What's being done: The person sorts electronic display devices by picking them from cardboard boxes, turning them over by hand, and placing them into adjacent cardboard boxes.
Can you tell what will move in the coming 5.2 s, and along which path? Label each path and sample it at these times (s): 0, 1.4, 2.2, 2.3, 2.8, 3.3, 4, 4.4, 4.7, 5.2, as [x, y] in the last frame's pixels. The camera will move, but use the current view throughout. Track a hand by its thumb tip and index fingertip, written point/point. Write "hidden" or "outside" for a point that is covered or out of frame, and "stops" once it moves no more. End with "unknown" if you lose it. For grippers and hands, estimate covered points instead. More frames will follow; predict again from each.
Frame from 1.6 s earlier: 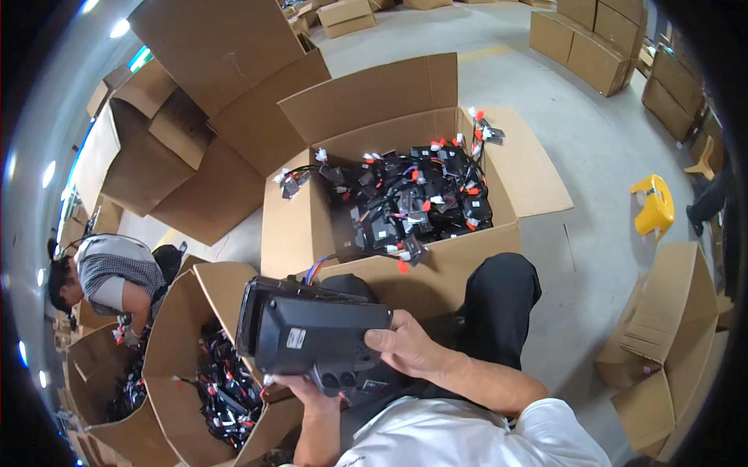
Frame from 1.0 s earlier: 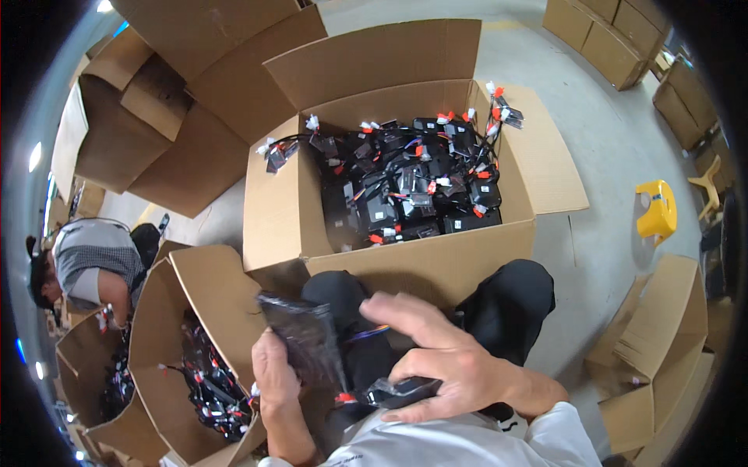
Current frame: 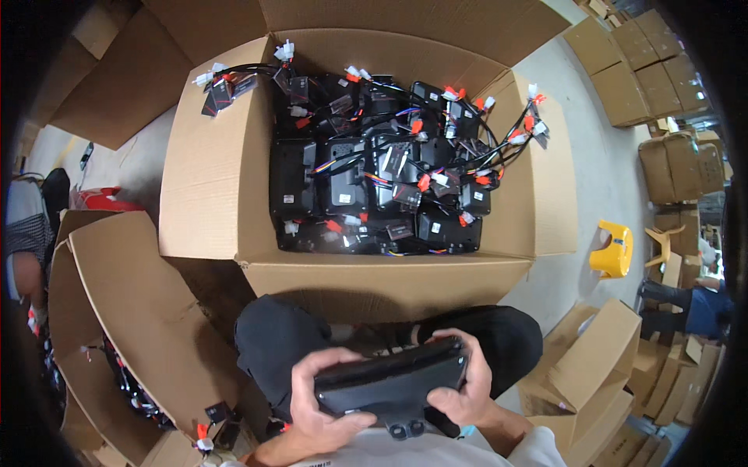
black display device: hidden hidden hidden hidden [141, 292] [210, 415] [342, 385] [413, 350] [362, 347] [341, 410]
black display device: hidden hidden hidden hidden hidden hidden outside outside outside [366, 462]
left hand: [358, 422]/[337, 356] [152, 389]/[151, 391] [132, 289]/[116, 266] [133, 294]/[121, 281] [94, 329]/[105, 328] unknown
right hand: [422, 401]/[441, 330] [363, 224]/[372, 219] [401, 270]/[403, 241] [404, 268]/[406, 239] [401, 293]/[400, 262] outside outside outside/[624, 440] outside/[542, 424] outside/[450, 423]

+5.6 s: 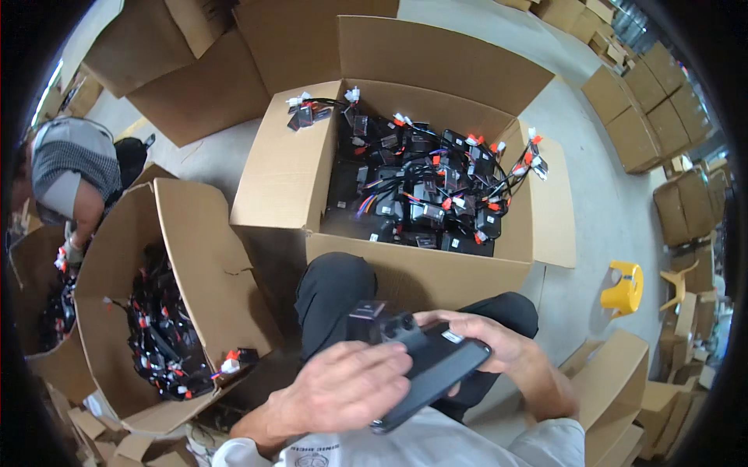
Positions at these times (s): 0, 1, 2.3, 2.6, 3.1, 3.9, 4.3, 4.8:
black display device: [430, 371] hidden [429, 245] stops
black display device: hidden hidden hidden [122, 275] [272, 366] [508, 388] outside hidden
left hand: [389, 393]/[398, 381] [220, 376]/[197, 355] [158, 197]/[153, 188] [101, 288]/[85, 267] [180, 466]/[226, 396] [482, 411]/[395, 338] [432, 412]/[413, 349] [414, 420]/[349, 371]
right hand: [450, 321]/[414, 326] [448, 227]/[440, 223] [445, 251]/[451, 240] [414, 250]/[412, 231] [337, 422]/[323, 355] outside/[555, 409] [550, 363]/[536, 305] [499, 289]/[455, 291]

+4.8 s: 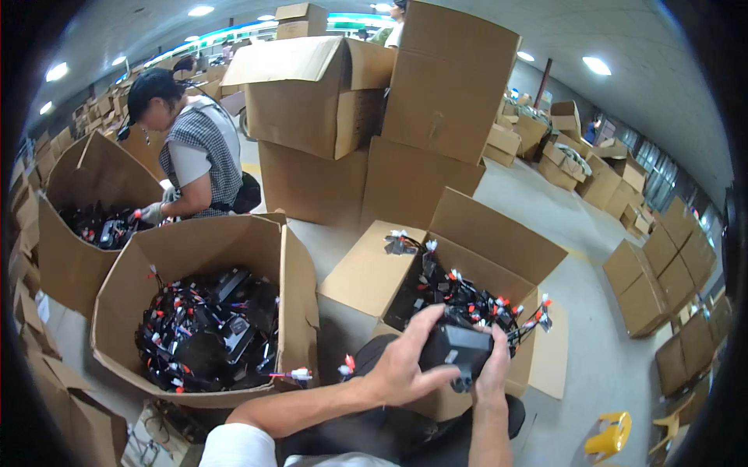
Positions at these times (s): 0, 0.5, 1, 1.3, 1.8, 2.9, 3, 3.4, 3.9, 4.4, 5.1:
black display device: [456, 348] [446, 345] [547, 291] [516, 335] [492, 370] stops
left hand: [453, 363]/[440, 307] [449, 367]/[443, 308] [515, 290]/[547, 279] [429, 270]/[463, 248] [319, 307]/[335, 281] [328, 344]/[335, 320] [332, 344]/[339, 319] [329, 335]/[333, 315] [345, 330]/[348, 320] [276, 352]/[273, 340] [230, 320]/[229, 319]
right hand: [500, 327]/[476, 329] [501, 331]/[483, 334] [566, 252]/[550, 252] [531, 323]/[531, 322] [497, 365]/[505, 361] [516, 314]/[517, 313] [517, 314]/[519, 307] [437, 256]/[444, 251] [418, 311]/[414, 301] [473, 353]/[471, 354] [470, 344]/[473, 347]

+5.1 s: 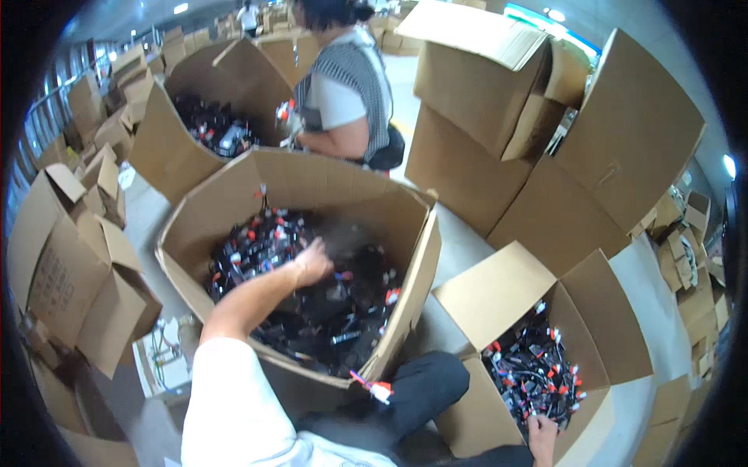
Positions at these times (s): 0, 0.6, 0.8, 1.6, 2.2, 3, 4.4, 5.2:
black display device: hidden [486, 345] [501, 438] outside outside [426, 462] [439, 458] [404, 464]
black display device: hidden [519, 261] [551, 375] [478, 450] [461, 434] [426, 436] hidden hidden
left hand: [322, 271]/[321, 269] [481, 273]/[466, 284] [495, 404]/[489, 397] [497, 443]/[506, 414] [477, 421]/[472, 410] [435, 462]/[447, 420] [451, 426]/[448, 426] [397, 424]/[401, 429]
right hand: [535, 421]/[535, 423] [522, 373]/[480, 342] [546, 407]/[502, 387] outside/[463, 446] outside/[515, 458] [467, 457]/[508, 428] [492, 459]/[497, 445] outside/[458, 457]

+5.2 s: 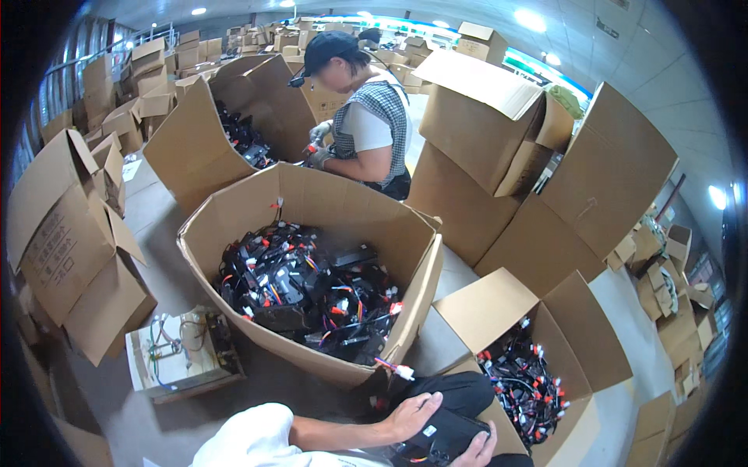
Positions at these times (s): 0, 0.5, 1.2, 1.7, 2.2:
black display device: [446, 437] [485, 445] [610, 364] [564, 433] [576, 391]
black display device: hidden hidden hidden [570, 424] [598, 394]
left hand: [441, 398]/[436, 409] [472, 455]/[467, 433] [607, 365]/[601, 364] [565, 425]/[564, 414] [572, 378]/[565, 379]
right hand: [489, 433]/[492, 423] [511, 438]/[524, 425] [540, 433]/[551, 421] [574, 445]/[578, 449] [536, 435]/[543, 425]

